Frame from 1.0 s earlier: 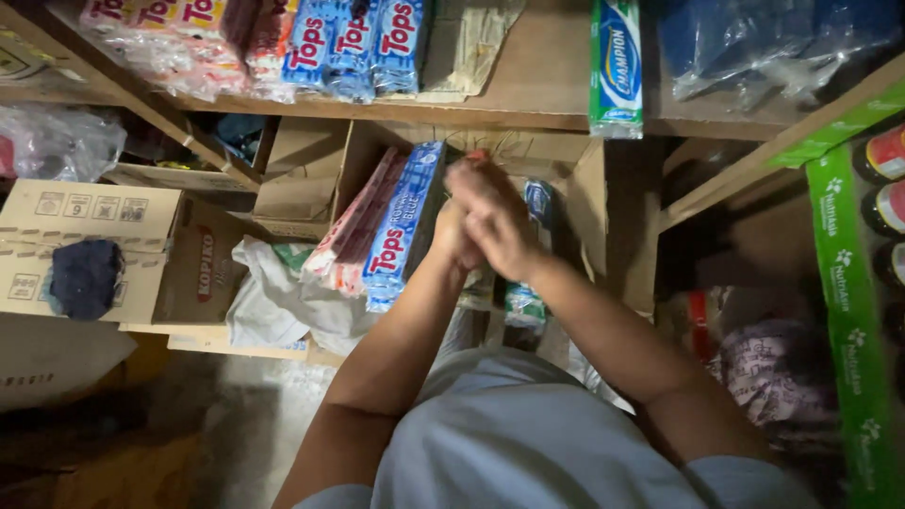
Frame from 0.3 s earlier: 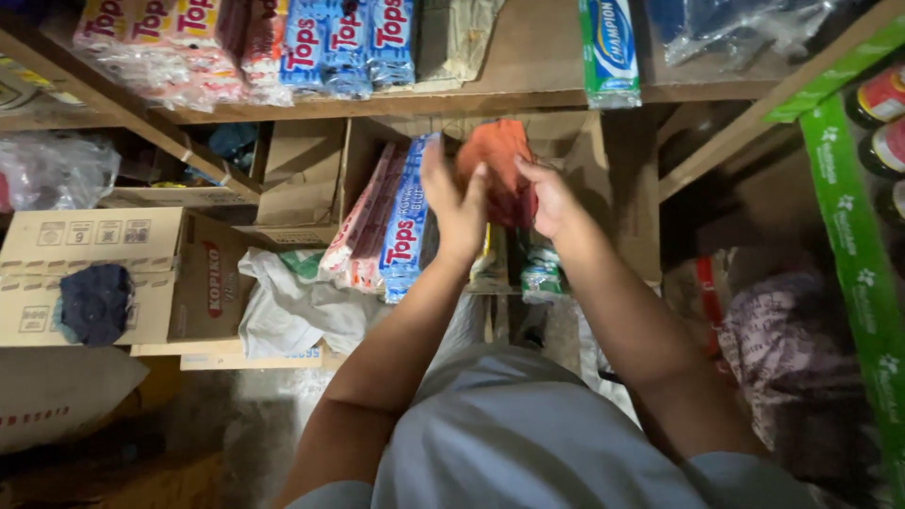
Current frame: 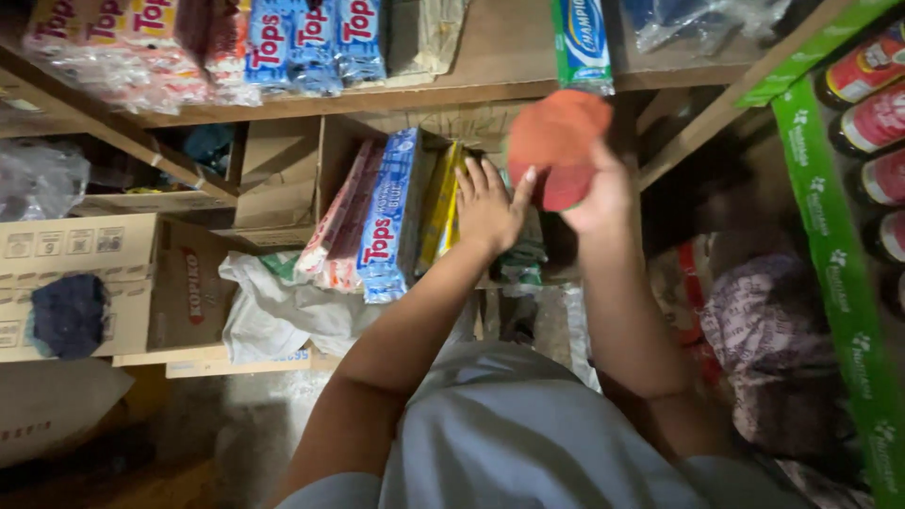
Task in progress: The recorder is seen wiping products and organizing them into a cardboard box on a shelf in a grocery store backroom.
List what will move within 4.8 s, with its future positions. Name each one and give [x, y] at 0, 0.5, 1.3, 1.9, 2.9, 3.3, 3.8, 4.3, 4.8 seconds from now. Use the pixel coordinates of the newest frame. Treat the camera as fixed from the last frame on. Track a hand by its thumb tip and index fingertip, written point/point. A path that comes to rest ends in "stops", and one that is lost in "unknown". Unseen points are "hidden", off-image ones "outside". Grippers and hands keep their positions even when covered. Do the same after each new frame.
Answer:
orange, red and dark green round rag: [557, 146] [632, 169] [425, 202] [473, 115] [527, 94] [545, 72] [477, 39] [386, 143] [369, 225]
green Champion detergent bar: [523, 243] [517, 215] [454, 165] [397, 220] [427, 199] [398, 171] [413, 178] [425, 121] [378, 109]
left hand: [532, 177]/[484, 155] [531, 222]/[512, 192] [442, 237]/[354, 165] [385, 295]/[306, 190] [380, 280]/[374, 207] [369, 224]/[398, 204] [379, 189]/[430, 183] [394, 180]/[422, 180] [361, 170]/[393, 164]
right hand: [593, 133]/[558, 118] [690, 160]/[660, 130] [431, 235]/[422, 205] [470, 125]/[466, 104] [526, 88]/[551, 97] [568, 53]/[561, 30] [458, 83]/[460, 28] [387, 198]/[376, 141] [372, 278]/[346, 246]

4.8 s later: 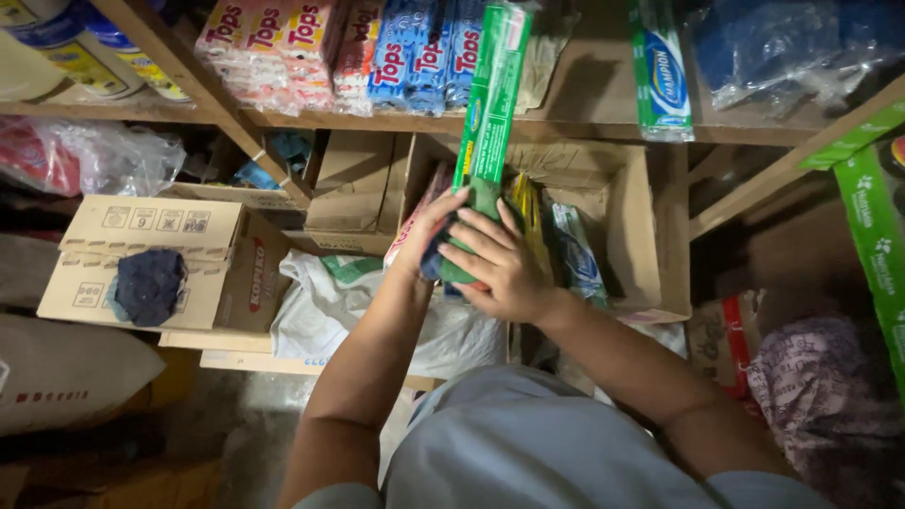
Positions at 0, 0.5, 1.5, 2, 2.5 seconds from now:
orange, red and dark green round rag: [464, 233] [530, 206] [544, 212] [610, 259] hidden
green Champion detergent bar: [488, 134] [390, 161] [417, 186] [487, 174] [652, 143]
left hand: [454, 186]/[481, 185] [440, 184]/[425, 165] [465, 193]/[447, 176] [524, 189]/[507, 169] [661, 181]/[674, 139]
right hand: [457, 282]/[442, 249] [539, 227]/[532, 200] [539, 199]/[541, 180] [638, 209]/[606, 205] [739, 213]/[676, 224]

